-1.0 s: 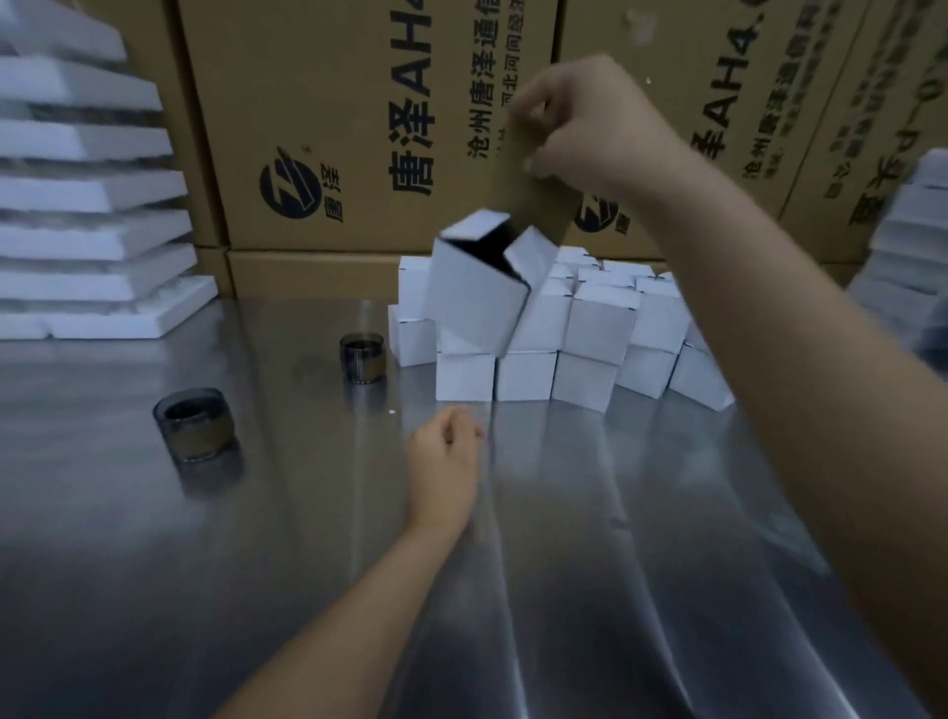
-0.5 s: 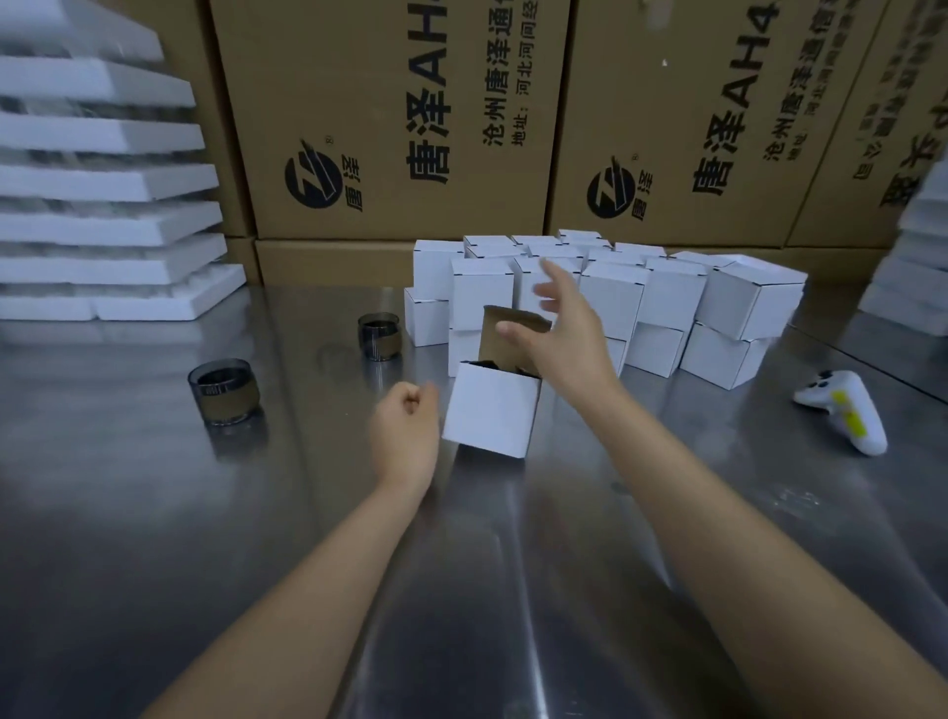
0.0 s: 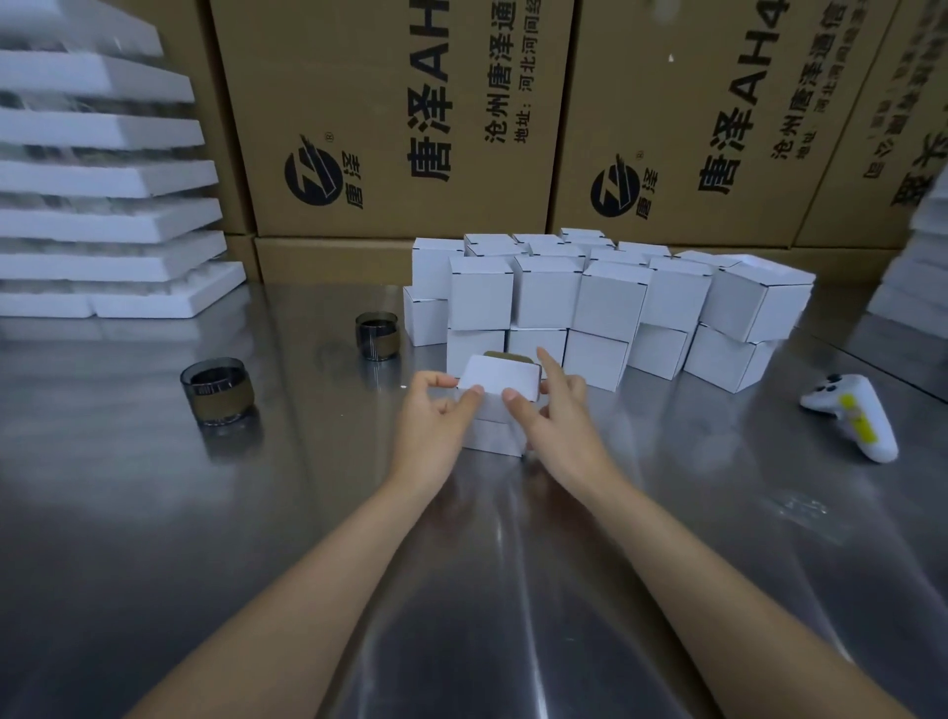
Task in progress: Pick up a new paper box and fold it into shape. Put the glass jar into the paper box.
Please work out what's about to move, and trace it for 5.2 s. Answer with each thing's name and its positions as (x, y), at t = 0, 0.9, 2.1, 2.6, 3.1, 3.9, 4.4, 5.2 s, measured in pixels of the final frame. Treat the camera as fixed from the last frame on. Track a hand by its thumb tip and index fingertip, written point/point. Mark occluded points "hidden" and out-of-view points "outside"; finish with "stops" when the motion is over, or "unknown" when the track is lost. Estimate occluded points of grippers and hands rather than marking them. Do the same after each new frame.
white paper box: (496, 406) (483, 403) (474, 406) (485, 421) (478, 424) (486, 405) (486, 406) (446, 437)
dark glass jar with brown band: (218, 391) (218, 391) (218, 391) (218, 391) (218, 391) (412, 389) (411, 390) (443, 375)
left hand: (476, 381)/(457, 385) (449, 368)/(419, 411) (402, 371)/(414, 362) (454, 389)/(452, 417) (421, 363)/(455, 380) (424, 405)/(413, 398) (430, 408)/(392, 350) (449, 402)/(439, 371)
right hand: (507, 390)/(532, 345) (500, 399)/(488, 359) (500, 373)/(508, 352) (505, 385)/(513, 341) (481, 431)/(499, 381) (485, 407)/(516, 369) (485, 408)/(517, 368) (446, 436)/(468, 380)

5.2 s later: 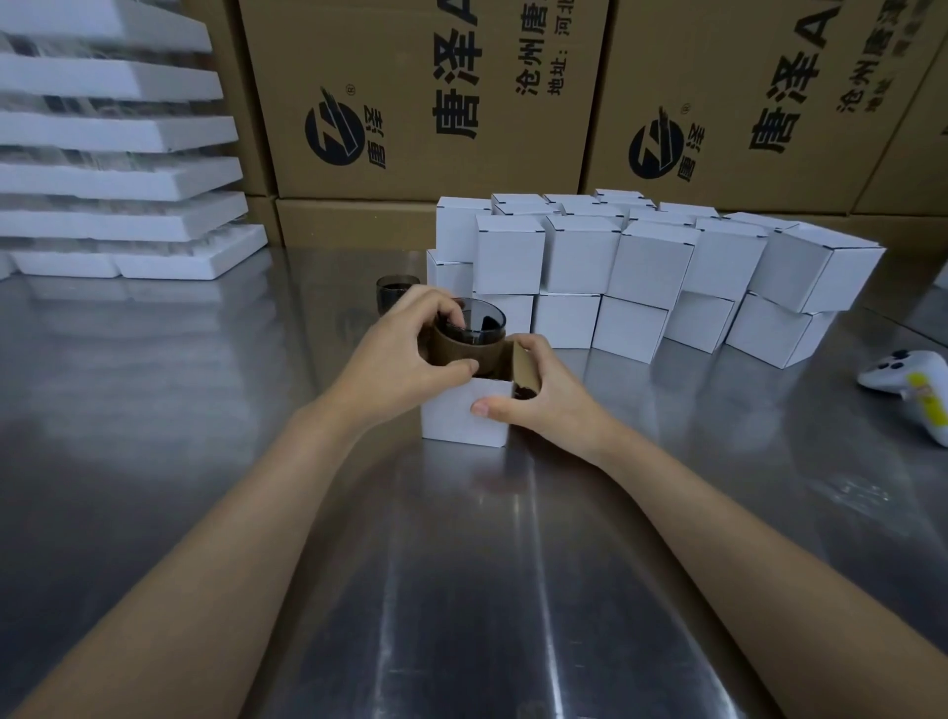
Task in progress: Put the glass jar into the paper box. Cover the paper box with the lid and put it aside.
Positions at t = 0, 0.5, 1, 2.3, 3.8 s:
white paper box: (470, 403) (474, 393) (487, 381) (490, 386) (493, 375)
dark glass jar with brown band: (468, 336) (477, 363) (484, 354) hidden hidden
left hand: (474, 366)/(464, 332) (456, 330)/(479, 327) (454, 327)/(464, 333) (452, 351)/(452, 311) (485, 348)/(479, 316)
right hand: (471, 401)/(495, 344) (478, 396)/(498, 341) (483, 394)/(497, 356) (487, 383)/(500, 344) (509, 352)/(505, 345)

